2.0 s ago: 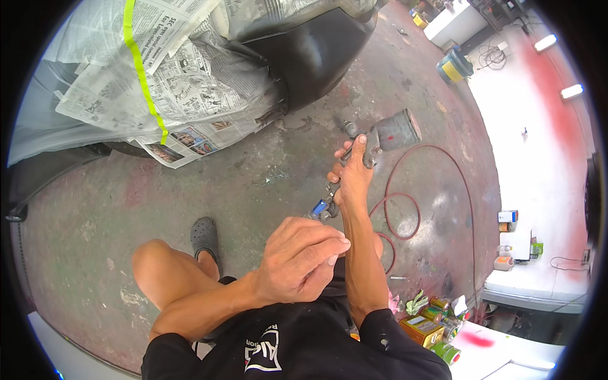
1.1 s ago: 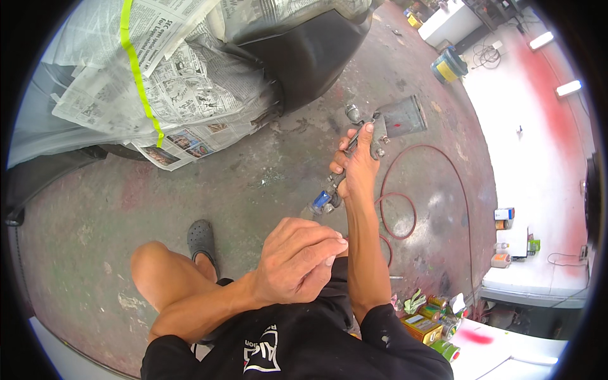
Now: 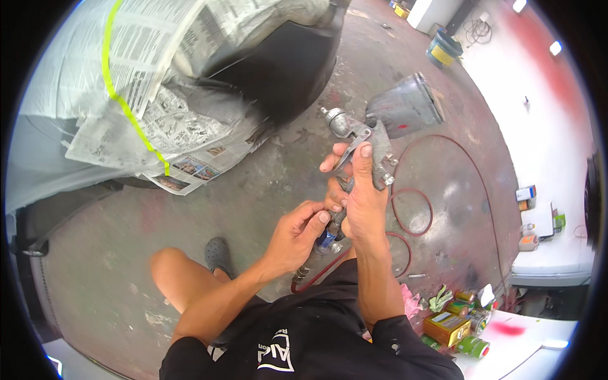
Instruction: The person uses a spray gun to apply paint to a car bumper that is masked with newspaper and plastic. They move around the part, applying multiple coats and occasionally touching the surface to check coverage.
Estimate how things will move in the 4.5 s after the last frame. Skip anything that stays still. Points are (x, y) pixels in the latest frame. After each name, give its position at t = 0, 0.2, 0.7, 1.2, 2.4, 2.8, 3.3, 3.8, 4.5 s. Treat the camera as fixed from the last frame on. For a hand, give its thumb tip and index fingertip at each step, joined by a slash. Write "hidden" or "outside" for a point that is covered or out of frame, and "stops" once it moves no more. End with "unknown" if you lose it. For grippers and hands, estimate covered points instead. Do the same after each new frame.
metal spray gun with paint cup: (378, 141) (392, 148) (383, 137) (356, 127) (365, 107) (388, 100) (378, 92) (396, 83) (374, 71)
left hand: (327, 216)/(336, 211) (338, 219)/(345, 217) (342, 214)/(346, 205) (246, 228)/(240, 207) (236, 214)/(217, 192) unknown
right hand: (371, 141)/(338, 149) (384, 150)/(353, 158) (376, 139)/(349, 151) (342, 133)/(326, 148) (353, 112)/(336, 132) (378, 101)/(359, 120) (367, 95)/(348, 117) (387, 83)/(367, 103) (366, 70)/(344, 101)

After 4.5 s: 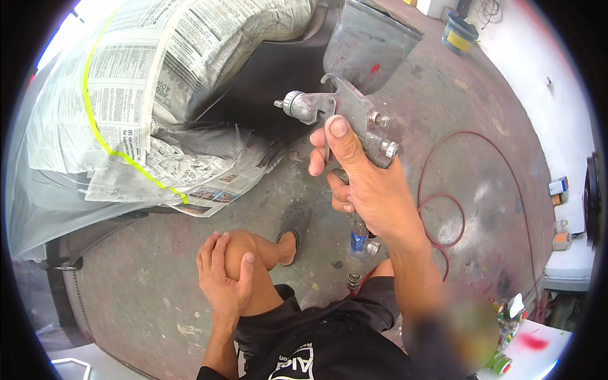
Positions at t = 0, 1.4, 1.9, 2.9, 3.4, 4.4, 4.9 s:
metal spray gun with paint cup: (350, 104) outside (280, 1) (258, 29) (257, 51) (227, 86) (186, 101)
right hand: (334, 109)/(320, 147) (289, 13)/(321, 42) (247, 22)/(292, 49) (229, 53)/(276, 72) (225, 72)/(265, 94) (200, 110)/(240, 128) (163, 125)/(207, 137)

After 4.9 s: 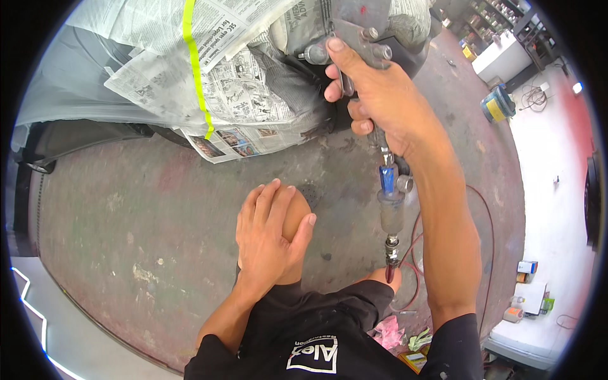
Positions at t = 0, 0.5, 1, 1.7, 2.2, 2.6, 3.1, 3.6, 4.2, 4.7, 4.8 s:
metal spray gun with paint cup: (355, 40) (424, 61) (355, 178) (362, 194) (393, 194) (397, 196) (419, 193) (398, 188) (411, 174) (400, 177) (404, 171)
left hand: (307, 219)/(291, 190) (306, 216)/(289, 189) (276, 216)/(263, 190) (266, 209)/(250, 183) (278, 205)/(267, 182) (286, 197)/(280, 193) (304, 205)/(298, 189) (341, 238)/(337, 208) (326, 227)/(318, 199) (331, 226)/(322, 199) (331, 225)/(325, 199)
right hand: (327, 40)/(335, 81) (396, 63)/(394, 89) (337, 190)/(329, 187) (356, 193)/(337, 201) (389, 191)/(366, 196) (393, 196)/(369, 209) (413, 193)/(390, 196) (398, 188)/(377, 192) (408, 171)/(392, 177) (401, 176)/(382, 184) (404, 169)/(385, 178)

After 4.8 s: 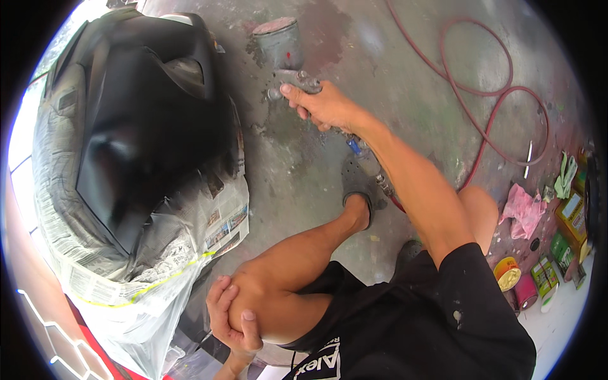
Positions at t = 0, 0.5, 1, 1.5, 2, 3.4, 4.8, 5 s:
metal spray gun with paint cup: (290, 76) outside (277, 83) (251, 13) (245, 15) hidden hidden hidden
left hand: (248, 311)/(232, 288) (248, 308)/(234, 286) (258, 314)/(241, 290) (268, 285)/(249, 259) (291, 264)/(277, 234) (332, 338)/(335, 297) (369, 266)/(349, 231) (253, 114)/(314, 123)
right hand: (279, 85)/(296, 109) (237, 6)/(263, 26) (263, 101)/(295, 120) (236, 31)/(272, 49) (228, 31)/(265, 46) unknown

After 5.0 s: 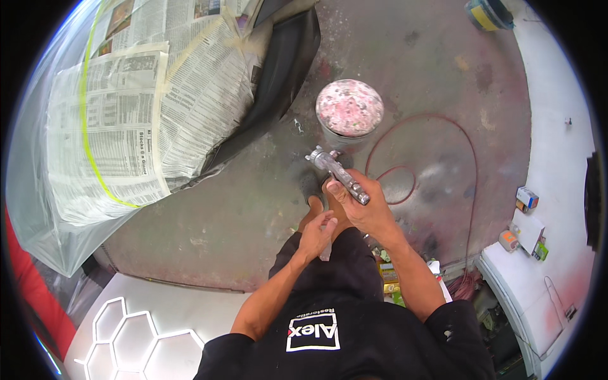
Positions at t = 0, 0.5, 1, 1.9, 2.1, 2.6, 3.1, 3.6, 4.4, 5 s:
metal spray gun with paint cup: (336, 160) (419, 147) (478, 58) (412, 47) (413, 48) (420, 47) (383, 38) (386, 30) (357, 52) outside
left hand: (335, 221)/(332, 213) (404, 211)/(409, 204) (461, 134)/(460, 128) (306, 34)/(279, 7) (312, 16)/outside (320, 4)/outside (353, 177)/(332, 161) (369, 194)/(348, 181) (374, 198)/(357, 187) (374, 197)/(357, 185)
right hand: (329, 186)/(334, 182) (404, 180)/(407, 166) (478, 77)/(463, 75) (406, 60)/(396, 64) (408, 62)/(397, 65) (415, 55)/(407, 60) (384, 48)/(374, 50) (380, 38)/(371, 40) (364, 70)/(354, 71) (401, 5)/(387, 18)

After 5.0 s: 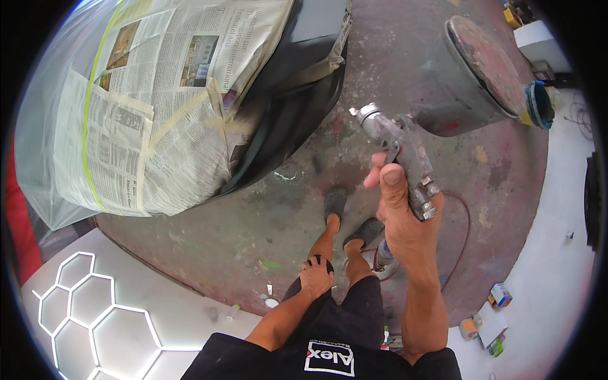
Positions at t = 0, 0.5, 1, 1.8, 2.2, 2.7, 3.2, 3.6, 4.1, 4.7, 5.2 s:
metal spray gun with paint cup: (407, 138) (445, 106) (427, 92) (487, 100) (532, 55) hidden hidden outside outside outside outside
red air hose: (467, 214) (467, 214) (467, 214) (467, 214) (467, 214) (492, 29) outside stops
left hand: (331, 274)/(321, 258) (332, 264)/(321, 248) (346, 258)/(334, 242) (408, 228)/(392, 211) (504, 158)/(496, 132) (495, 56)/(490, 54) (468, 34)/(455, 38) (427, 42)/(416, 41) outside outside outside
right hand: (384, 165)/(371, 160) (427, 118)/(408, 124) (423, 107)/(405, 115) (488, 111)/(473, 107) (539, 61)/(518, 63) unknown

